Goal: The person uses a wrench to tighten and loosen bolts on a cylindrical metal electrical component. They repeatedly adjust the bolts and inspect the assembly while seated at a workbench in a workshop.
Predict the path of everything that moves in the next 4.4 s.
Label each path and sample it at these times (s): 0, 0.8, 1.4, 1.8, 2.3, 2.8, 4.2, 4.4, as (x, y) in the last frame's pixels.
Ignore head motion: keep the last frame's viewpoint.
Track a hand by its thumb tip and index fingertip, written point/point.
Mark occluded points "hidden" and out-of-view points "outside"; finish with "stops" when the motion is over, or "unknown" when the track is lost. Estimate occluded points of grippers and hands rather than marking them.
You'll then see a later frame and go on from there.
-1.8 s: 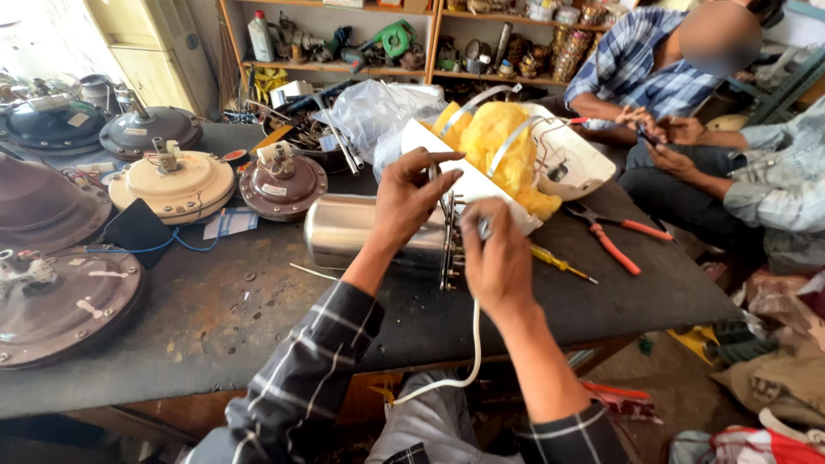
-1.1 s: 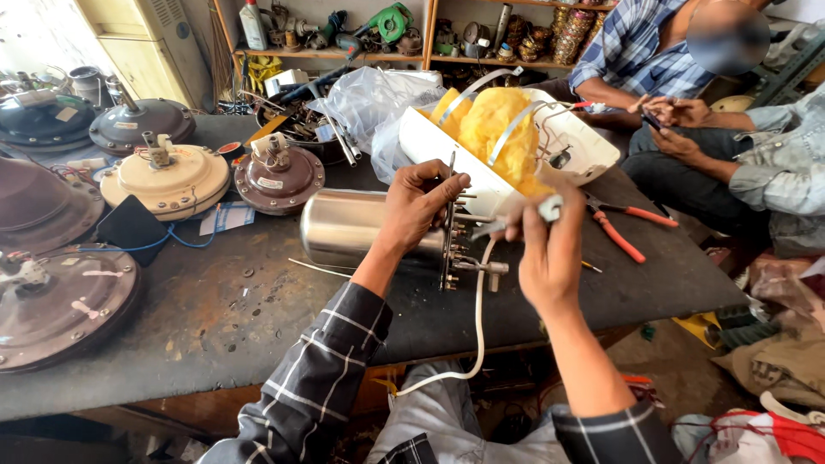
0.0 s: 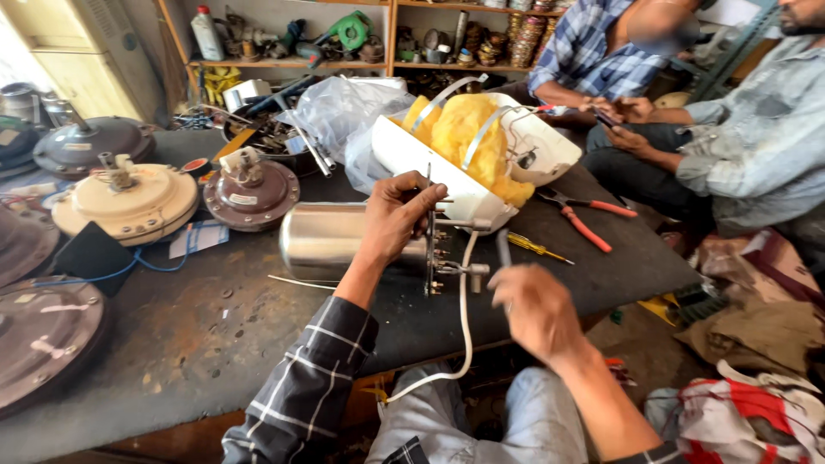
steel cylindrical heater tank with bolted flange: (363, 241) (362, 230) (364, 236) (367, 233) (369, 230) stops
shiny silver open-end wrench: (504, 258) (542, 247) stops
dark steel open-end wrench: (428, 189) (420, 171) stops
left hand: (442, 187)/(437, 200) (430, 170)/(434, 180) (433, 171)/(434, 181) stops
right hand: (509, 295)/(504, 297) outside/(557, 450) (619, 376)/(585, 329) (469, 222)/(474, 216) (449, 211)/(452, 219) (448, 222)/(456, 226) (447, 216)/(449, 208) (445, 219)/(447, 203)

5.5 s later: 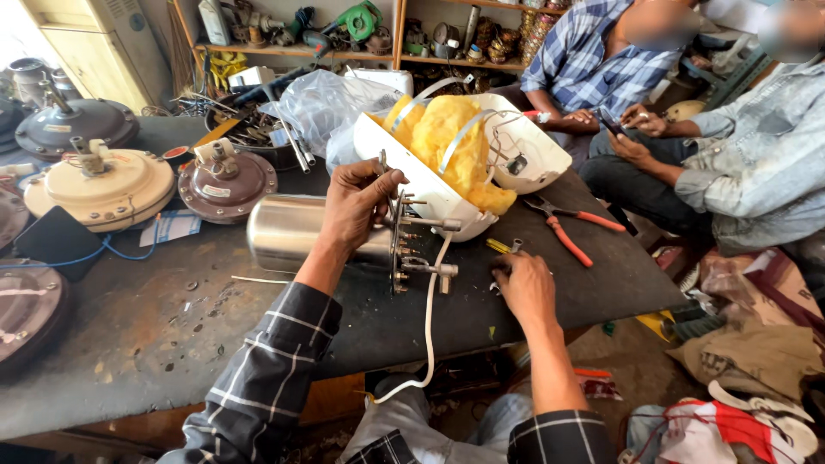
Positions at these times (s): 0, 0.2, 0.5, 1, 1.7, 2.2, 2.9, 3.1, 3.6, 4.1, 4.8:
right hand: (496, 271)/(497, 260) (472, 241)/(474, 231) (403, 225)/(410, 219) (404, 229)/(411, 219) (405, 228)/(410, 219) (402, 228)/(407, 218) (400, 229)/(404, 206) (402, 226)/(405, 204) (400, 227)/(404, 200) (403, 228)/(407, 203) (410, 230)/(412, 219)

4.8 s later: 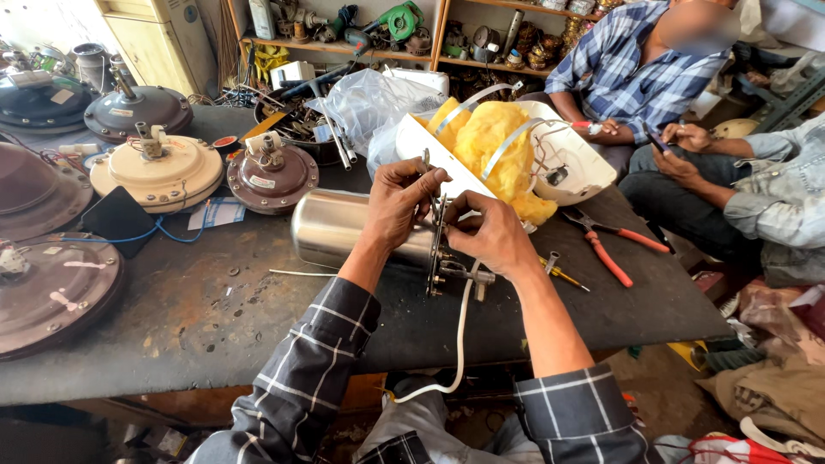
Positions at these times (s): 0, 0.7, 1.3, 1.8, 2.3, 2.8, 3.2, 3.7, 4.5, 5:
steel cylindrical heater tank with bolted flange: (371, 233) (373, 237) (371, 253) (377, 249) (381, 251) (380, 251) (380, 249) (382, 245) (383, 265) (384, 272)
dark steel open-end wrench: (427, 175) (421, 175) (383, 212) (405, 285) (420, 319) (417, 316) (421, 321) (426, 295) (426, 288) (430, 256)
small metal washer: hidden (541, 266) (542, 279) (542, 289) stops
left hand: (440, 173)/(444, 180) (436, 173)/(441, 178) (398, 204)/(406, 204) (408, 274)/(412, 268) (425, 311)/(427, 287) (417, 327)/(409, 286) (427, 330)/(420, 288) (433, 295)/(422, 258) (424, 297)/(427, 265) (450, 246)/(446, 227)
right hand: (451, 233)/(453, 222) (538, 271)/(542, 260) (516, 290)/(512, 275) (463, 314)/(479, 280) (465, 319)/(480, 283) (465, 317)/(479, 283) (465, 315)/(479, 280) (461, 310)/(481, 273) (422, 305)/(454, 246) (512, 278)/(516, 259)

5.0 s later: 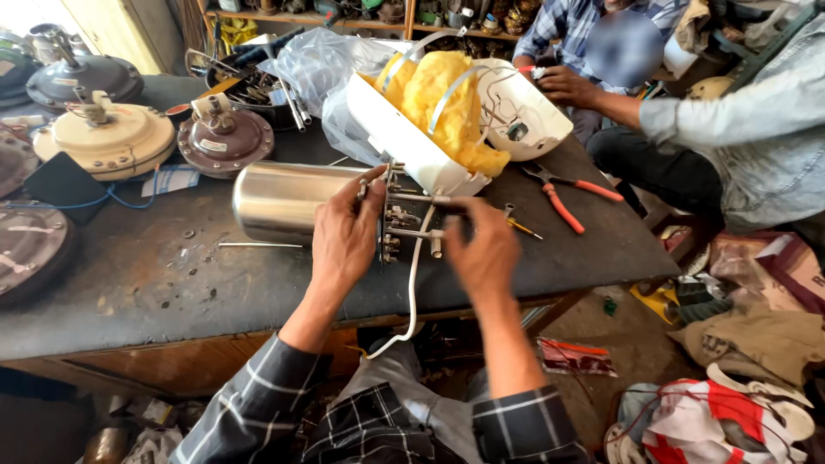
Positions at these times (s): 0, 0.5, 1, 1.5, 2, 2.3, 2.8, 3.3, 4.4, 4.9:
shiny silver open-end wrench: (508, 214) (501, 224) (496, 166) (421, 147) (409, 146) (404, 138) (389, 132) (386, 143) stops
dark steel open-end wrench: (363, 193) (370, 185) (370, 183) (379, 182) (380, 182) (382, 177) (365, 176) (349, 175) (374, 168) (371, 169)
left hand: (379, 181)/(381, 167) (381, 181)/(375, 153) (367, 191)/(374, 160) (375, 184)/(379, 162) (383, 183)/(383, 160) (390, 182)/(389, 154) (383, 183)/(385, 167) (375, 172)/(382, 162) (396, 190)/(383, 99) (394, 191)/(386, 110)
right hand: (454, 219)/(457, 200) (505, 237)/(491, 224) (507, 151)/(501, 146) (434, 121)/(439, 96) (414, 123)/(419, 100) (388, 173)/(434, 79) (361, 165)/(403, 90) (412, 126)/(409, 99) (408, 127)/(410, 84) (404, 134)/(415, 92)

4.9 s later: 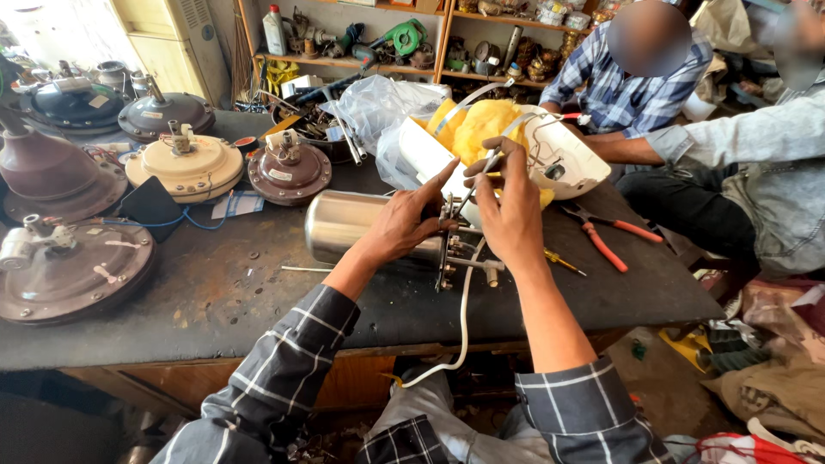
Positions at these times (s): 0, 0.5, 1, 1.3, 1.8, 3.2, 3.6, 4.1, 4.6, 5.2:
shiny silver open-end wrench: (474, 186) (459, 183) (459, 188) (456, 186) (456, 182) (474, 205) (477, 202) (480, 203) (479, 198) (469, 182)
dark steel open-end wrench: (435, 207) (434, 208) (432, 209) (427, 212) hidden (417, 179) (407, 187) (410, 233) hidden hidden
left hand: (453, 228)/(452, 155) (452, 233)/(447, 153) (442, 231)/(450, 162) (441, 226)/(439, 163) (436, 215)/(434, 166) (429, 185)/(427, 177) (427, 190)/(426, 180) (429, 211)/(429, 192) (447, 200)/(449, 179) (459, 177)/(465, 155)
right hand: (472, 178)/(485, 141) (425, 227)/(465, 140) (435, 225)/(460, 147) (426, 233)/(456, 143) (411, 193)/(458, 141) (465, 202)/(467, 199) (465, 199)/(466, 198) (467, 202)/(466, 203) (467, 198)/(471, 198) (439, 192)/(468, 165)

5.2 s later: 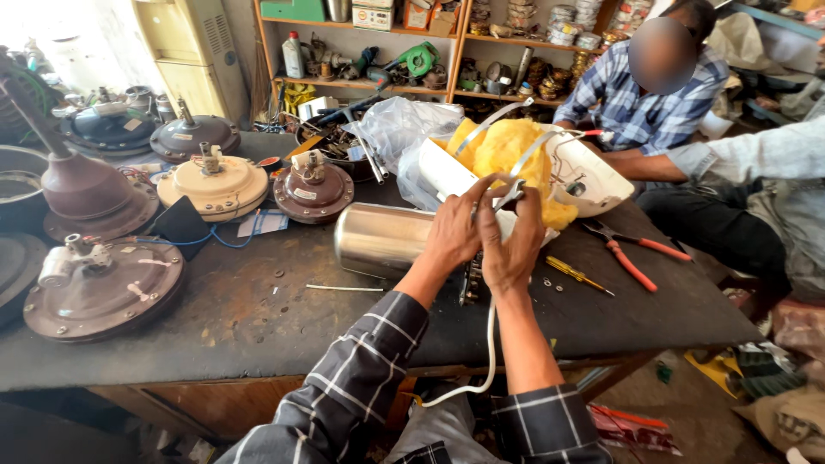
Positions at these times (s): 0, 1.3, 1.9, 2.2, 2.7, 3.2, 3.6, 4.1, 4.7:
steel cylindrical heater tank with bolted flange: (411, 246) (412, 234) stops
shiny silver open-end wrench: (505, 200) (500, 215) (495, 223) (494, 222) (498, 210) (476, 280) (475, 291) (535, 249) (508, 201)
dark steel open-end wrench: hidden hidden (468, 213) (470, 205) (473, 194) (475, 182) (476, 197) (452, 190) (442, 192)
left hand: (489, 195)/(495, 173) (491, 219)/(490, 189) (476, 214)/(477, 187) (462, 221)/(465, 189) (476, 206)/(486, 189) (474, 186)/(486, 189) (472, 202)/(479, 202) (454, 188)/(454, 197) (449, 193)/(445, 196)
right hand: (477, 210)/(502, 183) (457, 203)/(492, 197) (452, 210)/(485, 207) (457, 207)/(491, 213) (472, 199)/(494, 198) (476, 275)/(462, 263) (476, 294)/(463, 281) (522, 243)/(516, 250) (510, 187)/(498, 193)

